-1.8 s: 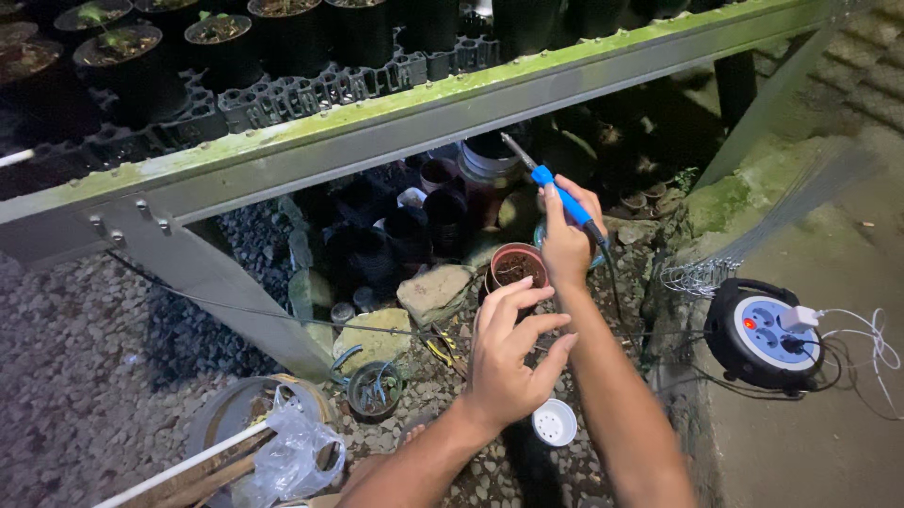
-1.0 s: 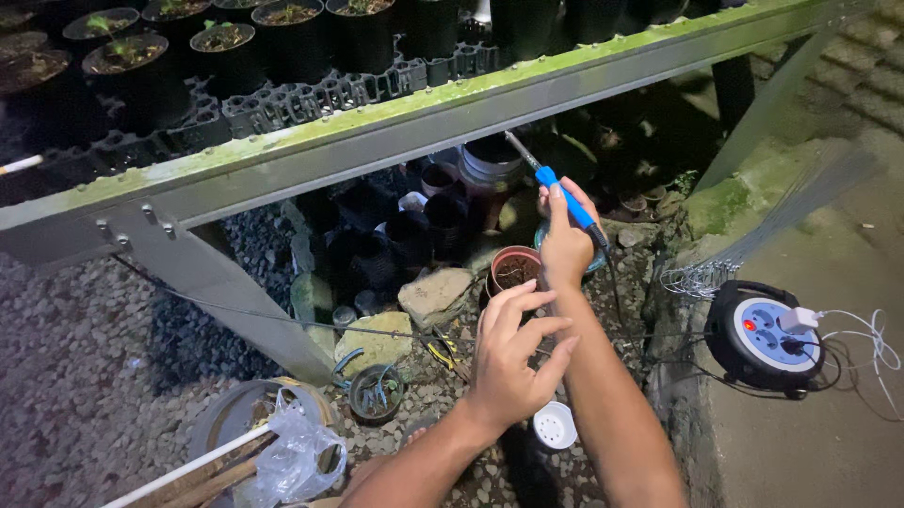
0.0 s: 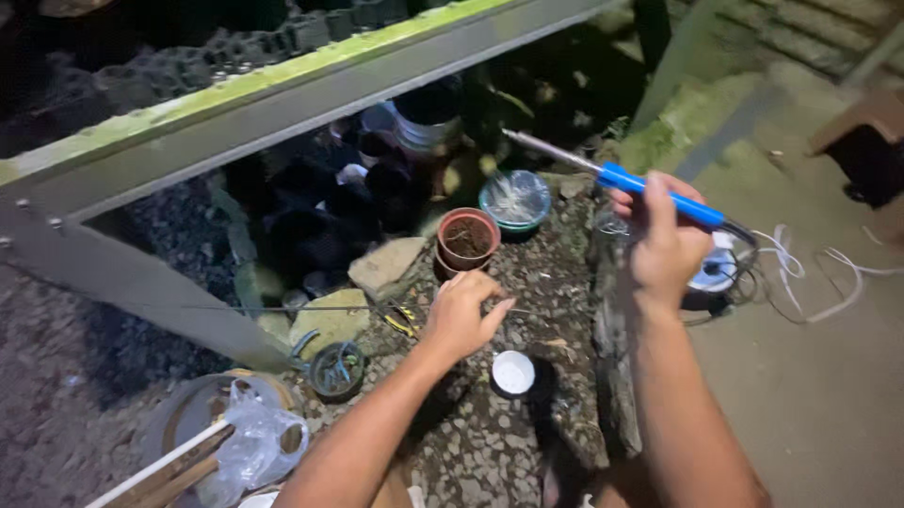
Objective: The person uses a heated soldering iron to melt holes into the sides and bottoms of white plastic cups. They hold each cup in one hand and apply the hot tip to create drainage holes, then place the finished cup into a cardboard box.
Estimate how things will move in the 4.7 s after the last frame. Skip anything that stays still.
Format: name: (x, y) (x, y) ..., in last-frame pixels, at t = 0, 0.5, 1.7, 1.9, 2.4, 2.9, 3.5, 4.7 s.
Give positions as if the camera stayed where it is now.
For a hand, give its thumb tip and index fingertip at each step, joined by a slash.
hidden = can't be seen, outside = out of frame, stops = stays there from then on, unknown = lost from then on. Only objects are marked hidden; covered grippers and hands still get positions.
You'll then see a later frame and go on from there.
blue soldering iron: (621, 179) (756, 251) (717, 249) (717, 249) (697, 226) (665, 241) (784, 277) (747, 376)
white plastic cup: (513, 373) (513, 373) (509, 375) (509, 373) (551, 327) (589, 306) (523, 277) (506, 284)
left hand: (508, 308)/(495, 302) (510, 368)/(493, 361) (502, 360)/(496, 356) (501, 356)/(496, 354) (537, 318)/(531, 312) (589, 328)/(582, 296) (530, 302)/(510, 248) (509, 302)/(495, 253)
right hand: (658, 182)/(655, 177) (805, 261)/(781, 258) (765, 258)/(743, 254) (765, 256)/(743, 252) (714, 243)/(722, 235) (679, 240)/(673, 234) (815, 279)/(820, 282) (797, 391)/(823, 403)

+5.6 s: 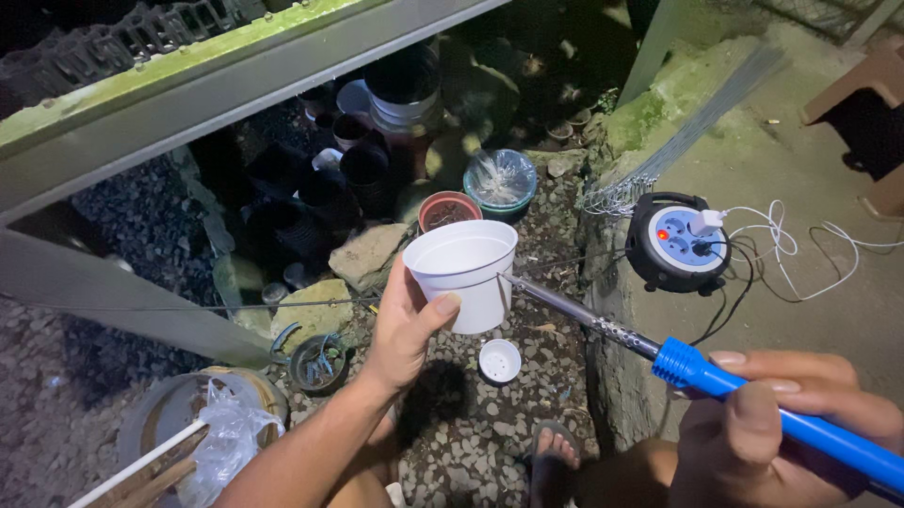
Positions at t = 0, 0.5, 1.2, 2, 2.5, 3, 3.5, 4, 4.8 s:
blue soldering iron: (695, 373) (693, 372) (691, 369) (696, 356) (735, 340) (751, 254) (739, 253) (660, 340) (675, 381)
white plastic cup: (463, 275) (463, 273) (465, 272) (466, 272) (461, 270) (457, 266) (473, 271) (494, 286) (476, 265)
left hand: (451, 299)/(442, 245) (456, 299)/(442, 241) (459, 297)/(444, 240) (458, 304)/(441, 239) (428, 275)/(444, 237) (452, 289)/(459, 248) (476, 315)/(465, 245) (466, 342)/(477, 258) (453, 306)/(460, 246)
right hand: (747, 398)/(774, 403) (740, 394)/(771, 401) (735, 389)/(766, 399) (751, 365)/(774, 381) (805, 362)/(815, 366) (807, 276)/(807, 276) (797, 271)/(783, 279) (689, 356)/(718, 352) (719, 400)/(761, 399)

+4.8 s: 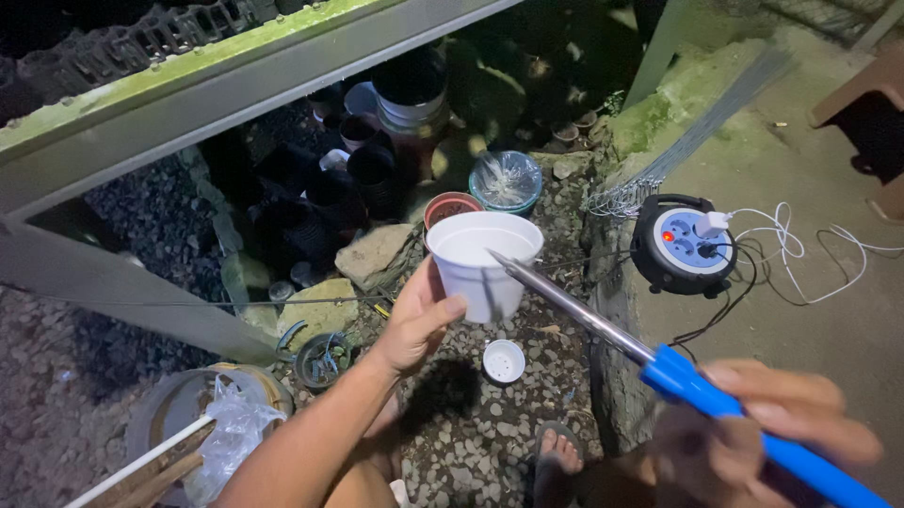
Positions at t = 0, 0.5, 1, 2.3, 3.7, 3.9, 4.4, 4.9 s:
blue soldering iron: (684, 381) (682, 397) (677, 393) (673, 391) (709, 390) (748, 343) (748, 270) (752, 269)
white plastic cup: (483, 264) (472, 261) (472, 262) (469, 258) (467, 256) (473, 256) (476, 268) (496, 286)
left hand: (460, 305)/(466, 245) (456, 299)/(450, 238) (453, 301)/(451, 239) (458, 301)/(444, 233) (441, 286)/(450, 234) (436, 270)/(461, 236) (461, 295)/(476, 255) (482, 352)/(484, 262)
right hand: (729, 400)/(772, 400) (739, 414)/(774, 433) (735, 408)/(763, 436) (725, 406)/(756, 430) (777, 415)/(773, 430) (809, 362)/(823, 369) (801, 283)/(795, 294) (812, 282)/(798, 296)

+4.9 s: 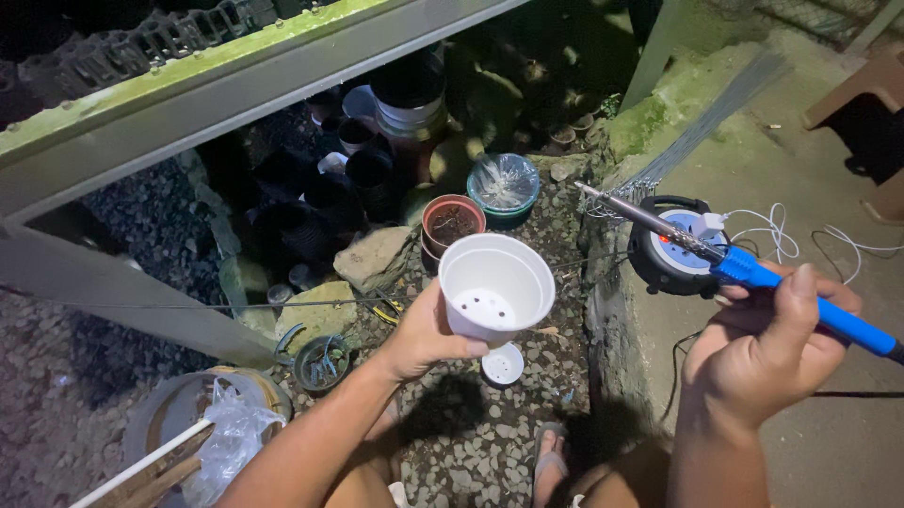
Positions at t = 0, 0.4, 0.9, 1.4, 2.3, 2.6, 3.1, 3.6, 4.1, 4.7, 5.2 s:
blue soldering iron: (746, 270) (751, 269) (723, 272) (627, 295) (672, 400) (665, 390) (662, 386) (661, 386) (656, 382) (648, 379) (685, 371)
white plastic cup: (494, 288) (497, 301) (506, 306) (513, 308) (462, 259) stops
left hand: (480, 353)/(482, 264) (473, 367)/(478, 267) (484, 376)/(485, 264) (483, 372)/(489, 268) (463, 301)/(443, 243) (463, 302)/(444, 244) (465, 303)/(444, 243) (464, 304)/(444, 241) (469, 304)/(441, 241) (470, 304)/(440, 242) (462, 298)/(444, 241)
right hand: (804, 282)/(790, 296) (814, 282)/(795, 291) (779, 282)/(763, 289) (678, 288)/(674, 289) (725, 407)/(765, 430) (726, 402)/(768, 418) (727, 392)/(764, 412) (724, 392)/(752, 412) (709, 393)/(740, 415) (690, 395)/(722, 415) (743, 379)/(758, 389)

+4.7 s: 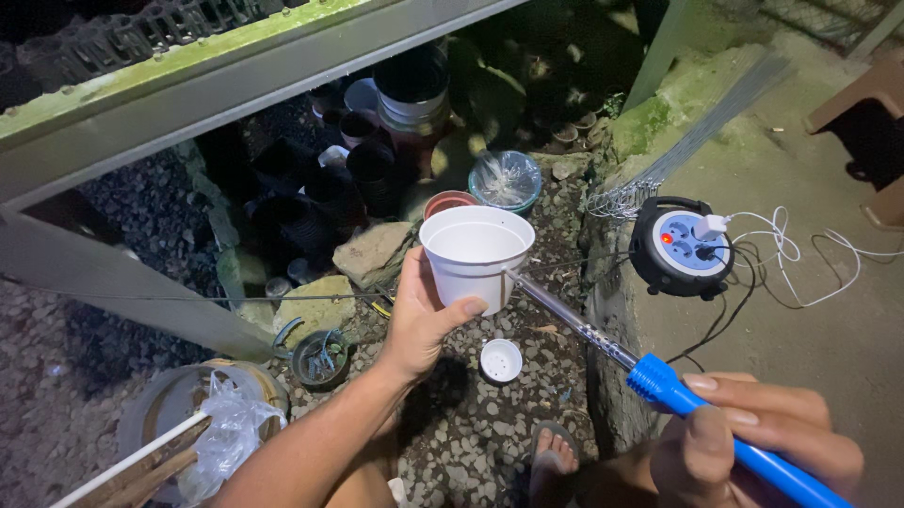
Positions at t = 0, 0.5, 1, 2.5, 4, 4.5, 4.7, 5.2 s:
blue soldering iron: (661, 384) (701, 377) (767, 286) (518, 185) (467, 64) (456, 53) (446, 55) (495, 92)
white plastic cup: (476, 258) (476, 258) (471, 257) outside (244, 498) stops
left hand: (479, 303)/(448, 240) (471, 297)/(452, 239) (452, 287)/(454, 231) outside (430, 296)/(409, 266) (423, 299)/(406, 272) (424, 298)/(408, 272) (401, 275)/(388, 255)
right hand: (706, 402)/(737, 423) (762, 387)/(776, 398) (834, 315)/(809, 323) (595, 244)/(586, 249) (479, 67)/(486, 53) (465, 55)/(472, 44) (452, 65)/(459, 51) (502, 102)/(511, 89)

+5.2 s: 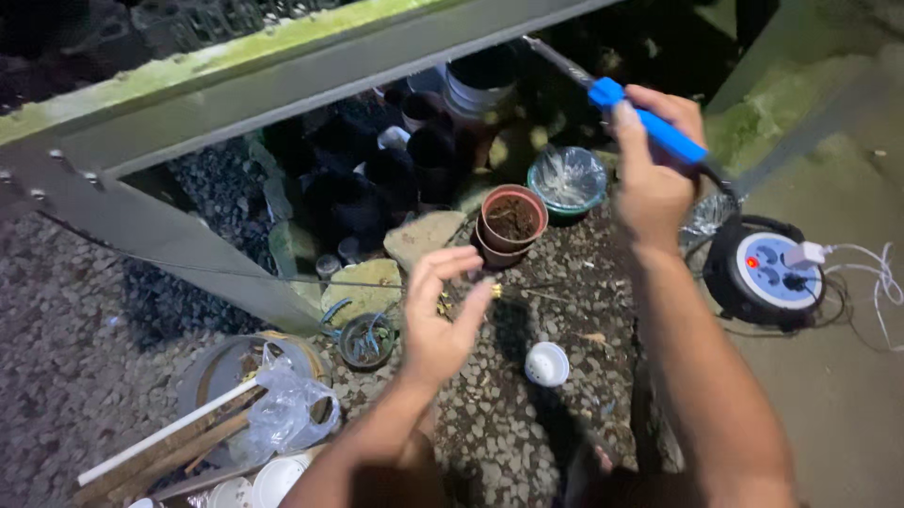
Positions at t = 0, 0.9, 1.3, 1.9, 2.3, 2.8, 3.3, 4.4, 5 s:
blue soldering iron: (616, 100) (813, 291) (861, 299) (855, 299) (840, 278) (776, 274) (745, 280) (836, 451) (821, 448)
white plastic cup: (547, 364) (547, 364) (557, 365) (553, 369) (572, 367) (653, 345) (651, 344) (554, 310) (553, 310)
left hand: (487, 286)/(477, 264) (519, 378)/(514, 367) (563, 368)/(540, 361) (546, 355)/(542, 353) (569, 359)/(562, 353) (630, 341)/(635, 335) (685, 403)/(640, 312) (567, 343)/(542, 277) (566, 343)/(541, 279)
right hand: (624, 112)/(635, 99) (861, 303)/(841, 295) outside/(894, 305) (898, 312)/(888, 304) (869, 293)/(860, 283) (783, 279)/(794, 275) (759, 289)/(770, 284) outside outside

